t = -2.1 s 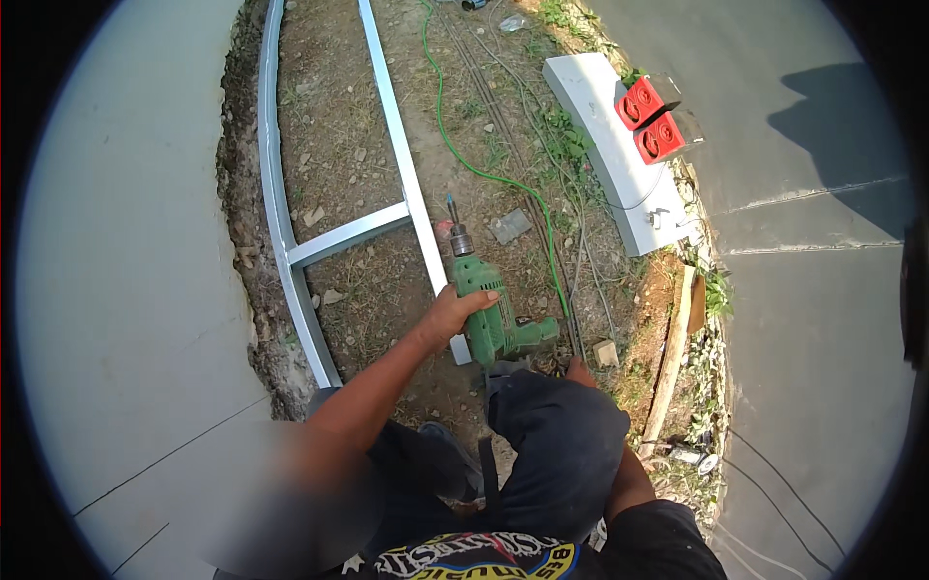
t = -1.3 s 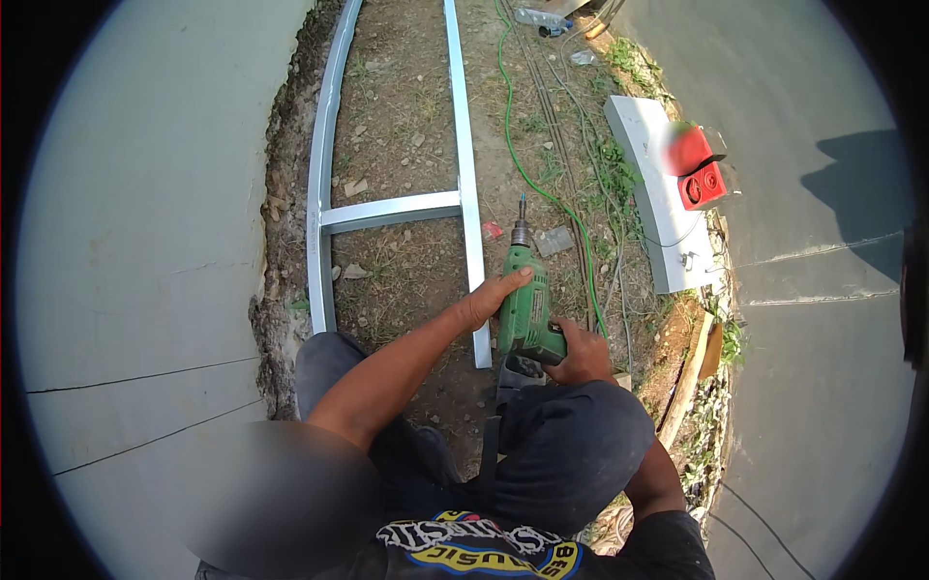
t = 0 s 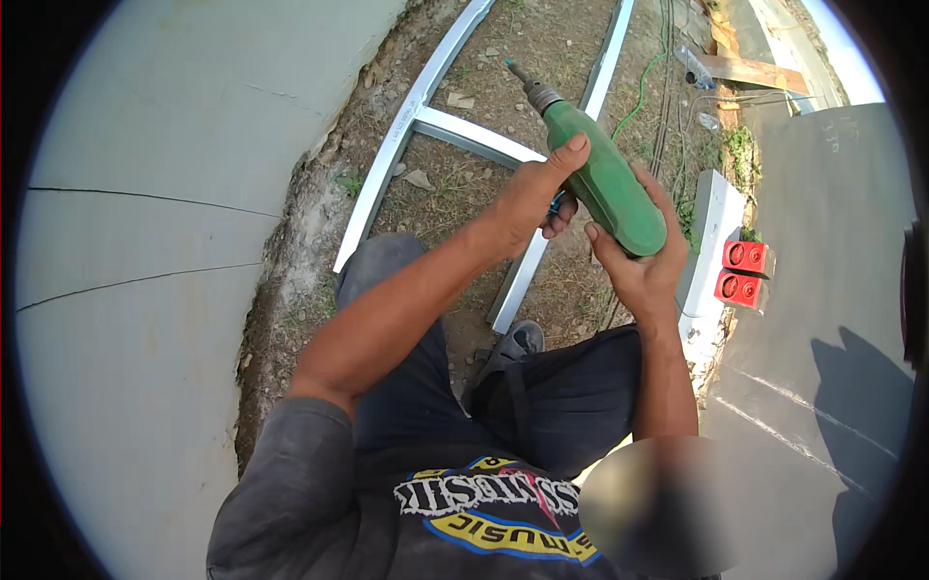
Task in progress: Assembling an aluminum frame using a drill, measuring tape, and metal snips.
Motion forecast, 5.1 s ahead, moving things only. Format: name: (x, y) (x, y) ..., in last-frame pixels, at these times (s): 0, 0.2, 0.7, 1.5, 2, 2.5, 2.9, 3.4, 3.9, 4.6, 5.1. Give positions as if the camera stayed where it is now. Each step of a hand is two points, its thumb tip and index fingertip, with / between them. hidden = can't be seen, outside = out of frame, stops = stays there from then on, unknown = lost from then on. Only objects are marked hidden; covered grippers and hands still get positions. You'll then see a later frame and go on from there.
green electric drill: (602, 181) (645, 174) (674, 205) (670, 185) (610, 181) (603, 184) stops
handful of blue screws: (556, 206) (463, 162) hidden hidden hidden hidden hidden hidden hidden hidden hidden
left hand: (573, 142)/(586, 188) (481, 126)/(495, 148) (340, 212)/(346, 225) (334, 200)/(337, 215) (369, 188)/(364, 196) (372, 186)/(372, 190) (374, 189)/(371, 192) (374, 188)/(369, 190) (402, 136)/(385, 156) (425, 114)/(403, 141) (426, 116)/(405, 144)
right hand: (591, 230)/(634, 170) (637, 216)/(675, 177) (674, 238)/(698, 201) (679, 217)/(690, 179) (616, 197)/(624, 174) (610, 200)/(616, 178) (609, 200)/(617, 180) (608, 197)/(615, 177) (608, 192)/(614, 178) (608, 199)/(611, 175) (609, 197)/(610, 170)

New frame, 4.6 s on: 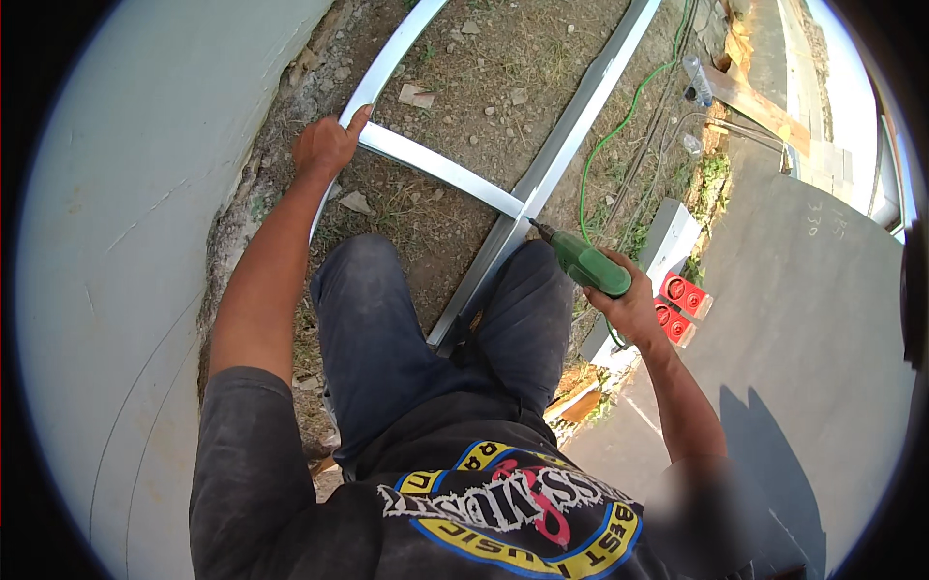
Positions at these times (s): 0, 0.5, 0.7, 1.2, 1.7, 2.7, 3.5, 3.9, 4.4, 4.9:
left hand: (371, 109)/(337, 136) (371, 111)/(339, 141) (371, 114)/(340, 143) (370, 114)/(341, 143) (379, 110)/(352, 139) (374, 113)/(346, 141) (371, 115)/(340, 141) (372, 114)/(340, 141) (367, 116)/(338, 139) (375, 131)/(337, 140)
right hand: (589, 291)/(600, 254) (592, 287)/(600, 245) (578, 307)/(590, 258) (582, 307)/(596, 261) (589, 299)/(602, 258) (595, 287)/(603, 248) (594, 283)/(602, 241) (595, 279)/(602, 239) (590, 287)/(599, 243) (583, 299)/(596, 251)

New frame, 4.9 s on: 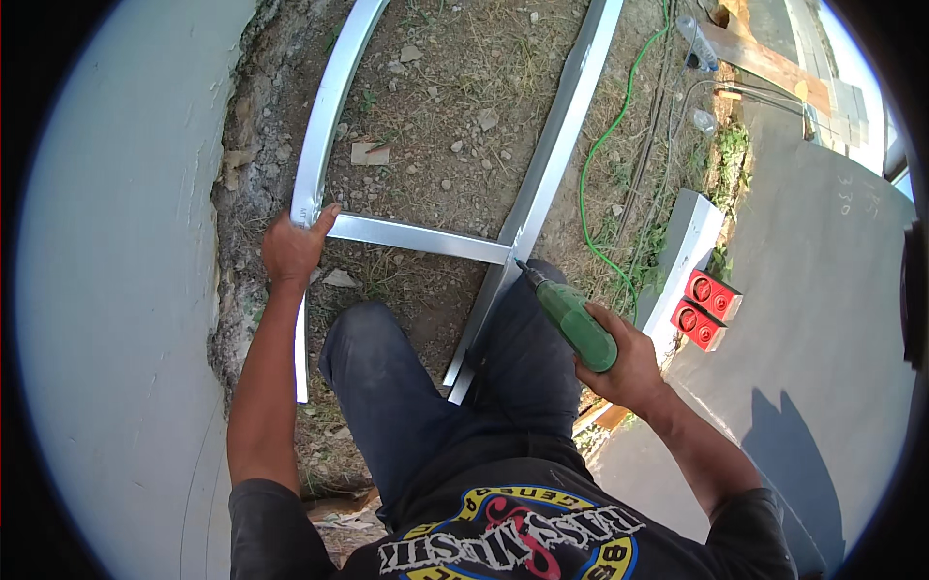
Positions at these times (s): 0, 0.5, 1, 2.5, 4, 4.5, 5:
left hand: (335, 207)/(303, 221) (333, 211)/(299, 223) (327, 215)/(296, 226) (331, 203)/(298, 222) (334, 202)/(300, 222) (336, 198)/(304, 217) (329, 189)/(296, 209)
right hand: (581, 359)/(593, 305) (581, 357)/(595, 302) (582, 361)/(594, 304) (585, 352)/(594, 299) (578, 352)/(586, 297) (582, 343)/(586, 291) (571, 342)/(580, 296)

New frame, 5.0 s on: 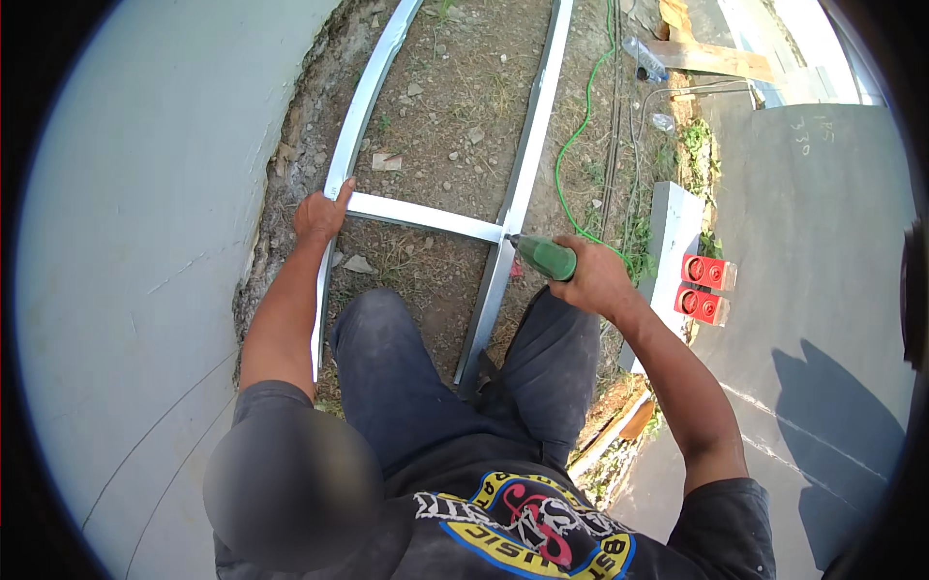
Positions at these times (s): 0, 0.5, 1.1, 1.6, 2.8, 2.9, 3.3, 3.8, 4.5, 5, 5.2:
green electric drill: (546, 257) (564, 271) (559, 371) (629, 280) (539, 307) stops
black tape measure: hidden hidden hidden hidden hidden hidden hidden (571, 390) (504, 379) (462, 428) (458, 417)
handful of blue screws: hidden hidden hidden (436, 326) (309, 334) (310, 340) (340, 359) (521, 401) hidden hidden hidden
left hand: (355, 183)/(326, 207) (294, 244)/(303, 270) (553, 315)/(568, 318) (450, 285)/(468, 299) (312, 307)/(323, 304) (316, 311)/(326, 308) (348, 330)/(357, 333) (557, 372)/(550, 386) (516, 366)/(504, 361) (466, 268)/(449, 268) (395, 275)/(378, 282)
right hand: (560, 282)/(561, 243) (576, 297)/(578, 256) (552, 419)/(606, 369) (606, 309)/(654, 260) (514, 415)/(520, 411) (512, 414)/(518, 411) (552, 408)/(550, 401) (561, 405)/(587, 385) (491, 385)/(527, 350) (449, 426)/(465, 413) (447, 411)/(461, 404)

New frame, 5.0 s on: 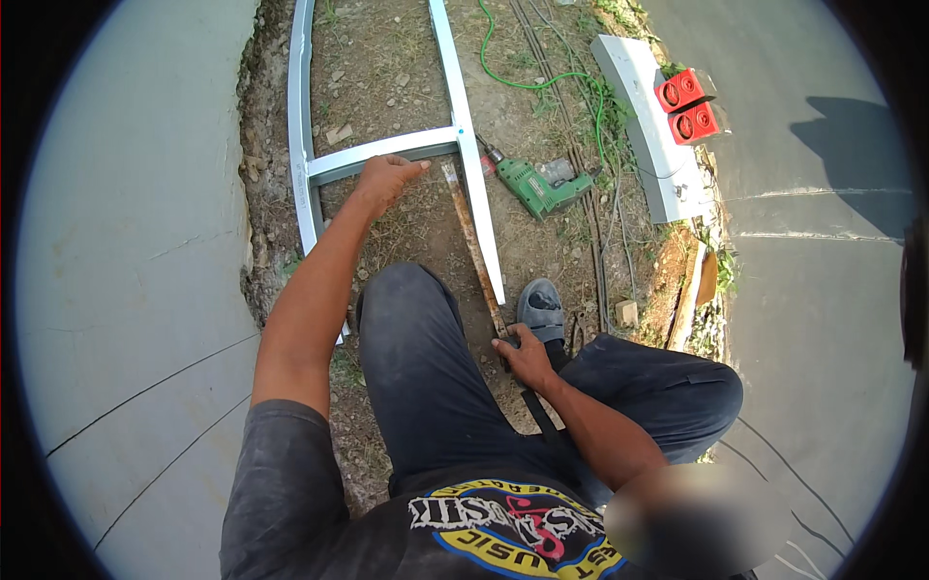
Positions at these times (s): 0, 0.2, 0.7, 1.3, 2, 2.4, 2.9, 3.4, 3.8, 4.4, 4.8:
black tape measure: (511, 344) (504, 334) (491, 334) (502, 358) (503, 351) (501, 350) (501, 349) (451, 346) (413, 368) (393, 377) (391, 377)
left hand: (427, 166)/(414, 175) (373, 206)/(362, 220) (467, 213)/(453, 224) (466, 217)/(457, 219) (461, 219)/(460, 216) (463, 219)/(459, 218) (462, 217)/(457, 216) (344, 215)/(343, 229) (280, 306)/(280, 317) (230, 366)/(224, 365) (233, 366)/(224, 363)
right hand: (494, 342)/(510, 327) (486, 328)/(503, 322) (475, 331)/(492, 325) (487, 354)/(504, 348) (487, 348)/(504, 344) (488, 347)/(504, 342) (487, 347)/(503, 343) (437, 355)/(447, 346) (400, 371)/(413, 365) (374, 376)/(392, 374) (372, 378)/(388, 375)

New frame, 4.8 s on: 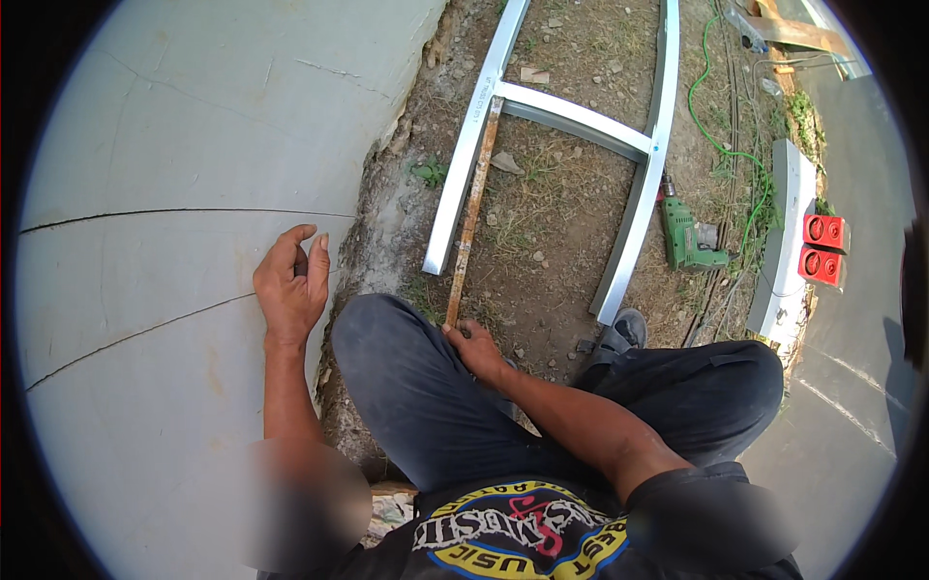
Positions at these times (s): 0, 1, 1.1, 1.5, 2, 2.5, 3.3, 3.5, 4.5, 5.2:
green electric drill: (682, 233) (682, 233) (682, 233) (682, 233) (682, 233) (682, 233) (682, 233) (682, 233) (682, 233) (852, 221)
black tape measure: (462, 332) (453, 328) (450, 327) (448, 326) (446, 326) (446, 325) (620, 245) (741, 227) hidden hidden
handful of blue screws: hidden hidden hidden hidden hidden hidden hidden hidden (529, 273) (656, 209)
left hand: (321, 238)/(312, 229) (321, 233)/(312, 223) (322, 232)/(312, 222) (326, 233)/(315, 223) (326, 234)/(317, 227) (327, 234)/(316, 226) (323, 230)/(313, 223) (316, 228)/(308, 225) (533, 256)/(537, 248) (650, 178)/(648, 187)
right hand: (445, 325)/(457, 328) (435, 320)/(444, 326) (433, 319)/(439, 327) (430, 318)/(438, 325) (428, 317)/(435, 326) (428, 316)/(435, 326) (606, 251)/(643, 203) (724, 242)/(744, 200) (702, 256)/(704, 239) (859, 270)/(848, 237)

